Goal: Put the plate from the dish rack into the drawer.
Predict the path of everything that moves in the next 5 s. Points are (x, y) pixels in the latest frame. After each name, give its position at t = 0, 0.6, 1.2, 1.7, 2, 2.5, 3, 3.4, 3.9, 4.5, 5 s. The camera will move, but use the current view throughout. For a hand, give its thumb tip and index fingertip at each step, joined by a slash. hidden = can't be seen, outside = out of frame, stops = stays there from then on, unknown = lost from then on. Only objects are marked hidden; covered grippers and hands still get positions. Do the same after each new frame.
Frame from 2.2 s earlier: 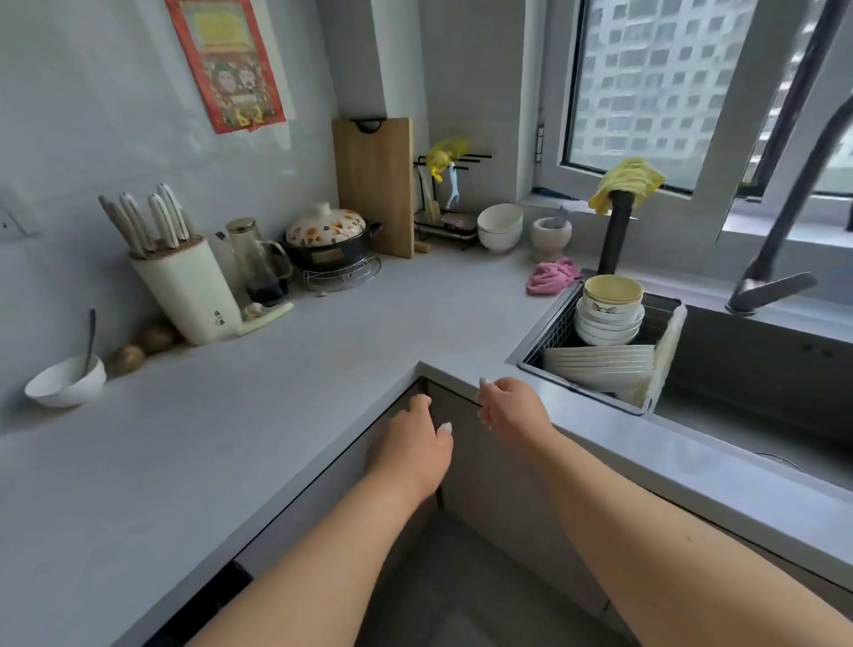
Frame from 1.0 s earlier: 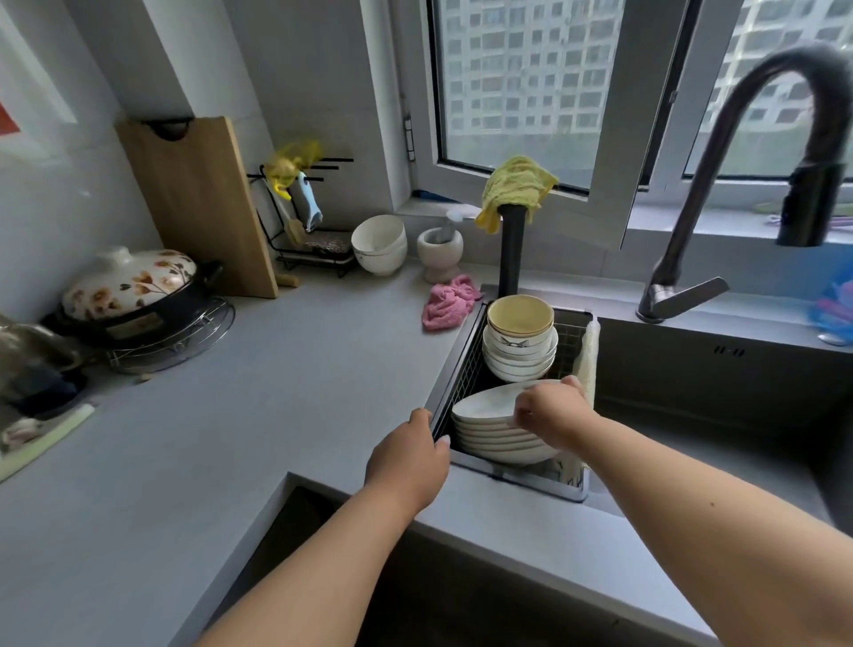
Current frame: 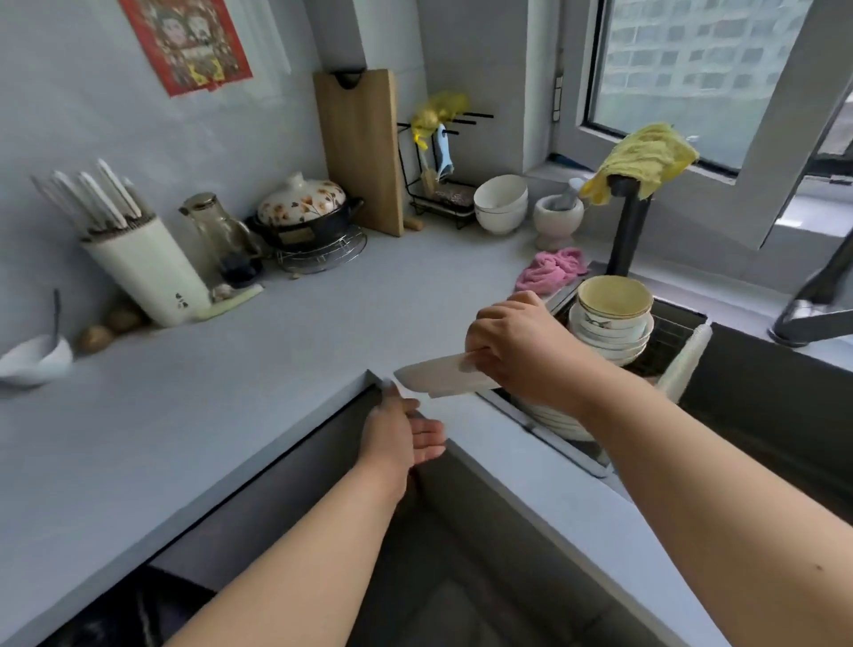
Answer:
white plate: (449, 376) (68, 621) outside outside outside outside outside outside outside outside outside
left hand: (390, 379)/(427, 407) outside/(91, 617) outside outside outside outside outside outside outside outside outside
right hand: (459, 352)/(475, 354) (83, 554)/(122, 538) outside outside outside outside outside outside outside outside outside

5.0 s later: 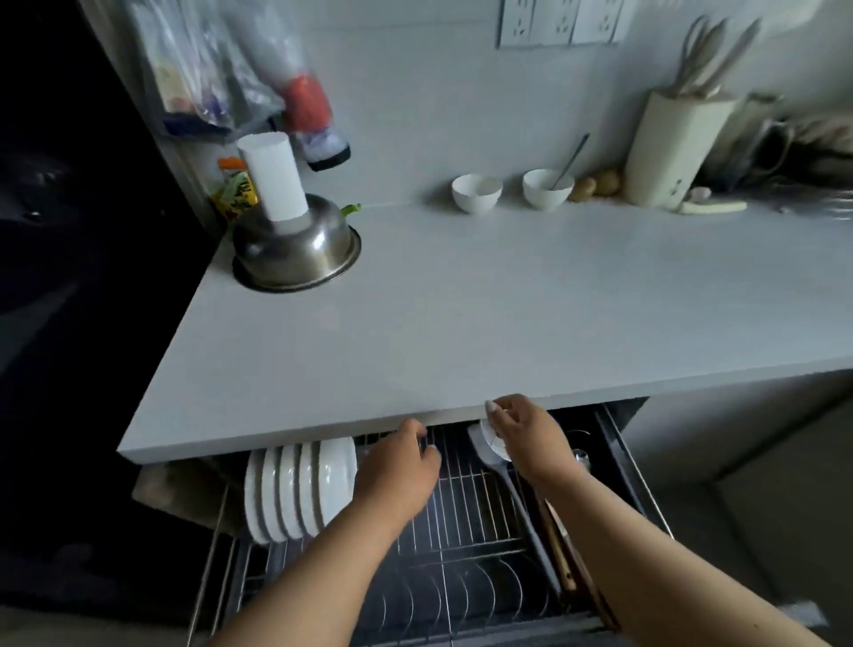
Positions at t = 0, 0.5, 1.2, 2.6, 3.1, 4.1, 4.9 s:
white plate: hidden hidden outside outside outside (833, 518) (449, 523)
left hand: (431, 440)/(427, 424) (700, 431)/(685, 415) outside outside outside (682, 502)/(702, 511) (374, 582)/(316, 555)
right hand: (488, 399)/(488, 410) (781, 399)/(766, 429) outside outside outside outside/(819, 457) (473, 475)/(465, 469)

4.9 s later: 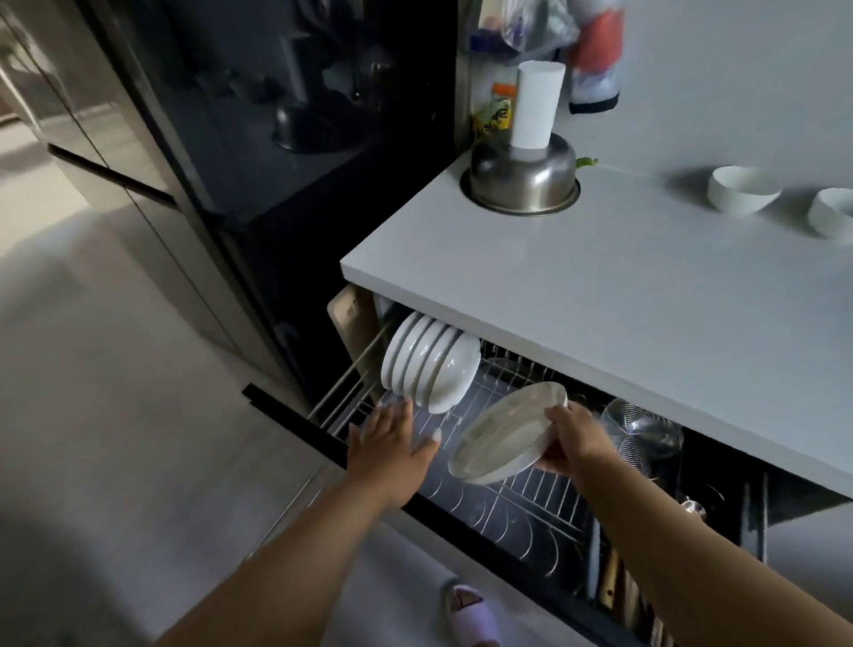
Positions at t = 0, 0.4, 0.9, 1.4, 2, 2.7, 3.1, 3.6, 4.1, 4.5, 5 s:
white plate: (508, 432) (476, 398) (467, 387) (459, 385) (453, 385) (459, 378) stops
left hand: (433, 426)/(403, 391) (415, 405)/(388, 372) (415, 409)/(390, 364) (414, 412)/(390, 362) (411, 415)/(388, 361) (435, 423)/(430, 382) (586, 464)/(582, 414) outside outside outside outside
right hand: (547, 412)/(543, 409) (496, 384)/(508, 367) (470, 364)/(488, 354) (468, 364)/(478, 360) (455, 351)/(468, 357) (495, 394)/(497, 417) (670, 442)/(660, 469) outside unknown

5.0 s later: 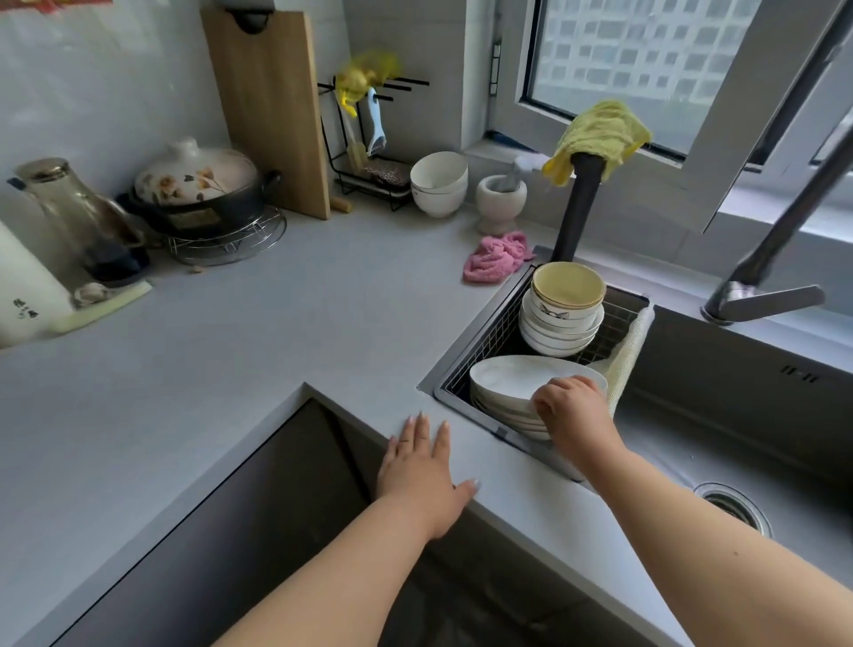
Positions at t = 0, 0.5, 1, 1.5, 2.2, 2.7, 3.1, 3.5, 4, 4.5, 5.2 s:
white plate: (533, 382) (506, 349) (287, 451) outside outside outside outside outside outside outside outside
left hand: (473, 473)/(443, 413) (449, 417)/(430, 407) (203, 504)/(235, 464) outside unknown
right hand: (542, 412)/(541, 414) (527, 344)/(533, 352) (261, 509)/(288, 513) outside unknown

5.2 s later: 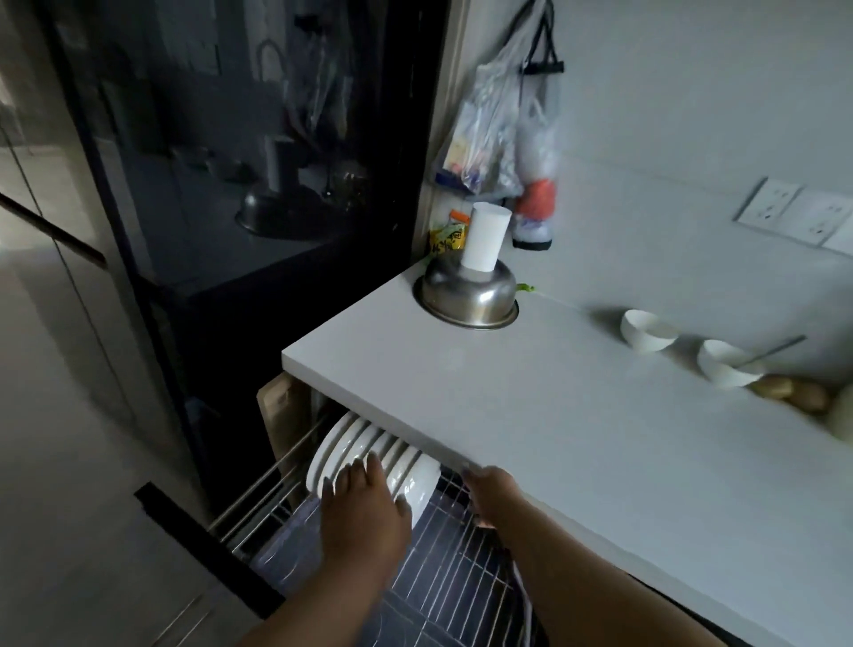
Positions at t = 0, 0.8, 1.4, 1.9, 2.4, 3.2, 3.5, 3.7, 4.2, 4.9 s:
white plate: hidden hidden hidden hidden hidden hidden outside outside (606, 603) (458, 577)
left hand: (402, 487)/(370, 444) (824, 598)/(774, 506) outside unknown
right hand: (458, 469)/(467, 491) outside outside unknown

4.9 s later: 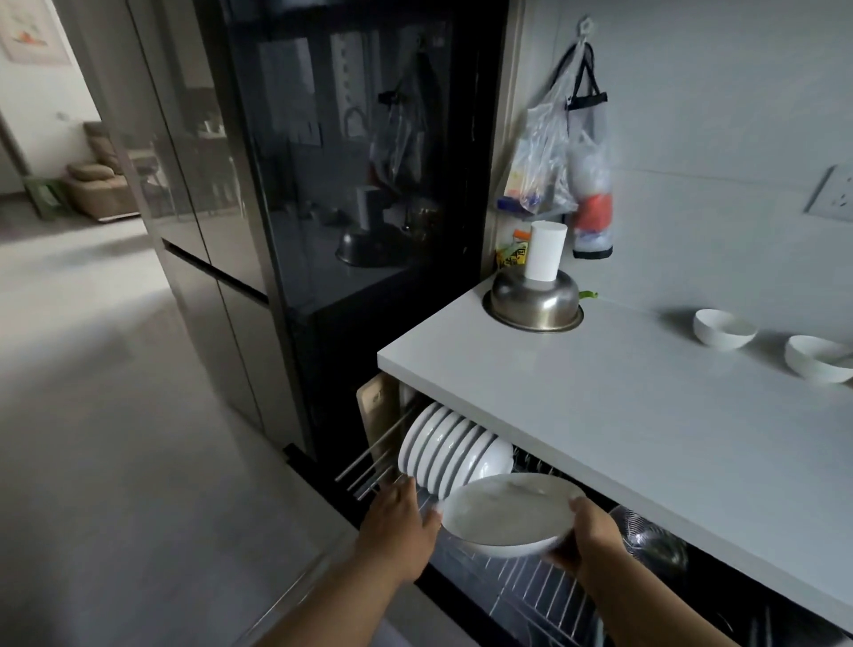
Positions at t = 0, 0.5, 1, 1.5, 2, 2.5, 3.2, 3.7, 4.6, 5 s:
white plate: (512, 514) (508, 506) (507, 497) (497, 493) (490, 491) (494, 481) (494, 481) (494, 481) hidden hidden
left hand: (439, 496)/(409, 465) (422, 481)/(400, 447) (425, 474)/(407, 438) (424, 479)/(408, 442) (419, 482)/(405, 452) (439, 462)/(428, 439) (662, 465)/(642, 475) outside unknown
right hand: (567, 501)/(557, 508) (531, 491)/(536, 495) (513, 465)/(521, 469) (499, 466)/(510, 468) (489, 464)/(507, 460) (476, 436)/(485, 452) (722, 440)/(709, 459) outside unknown

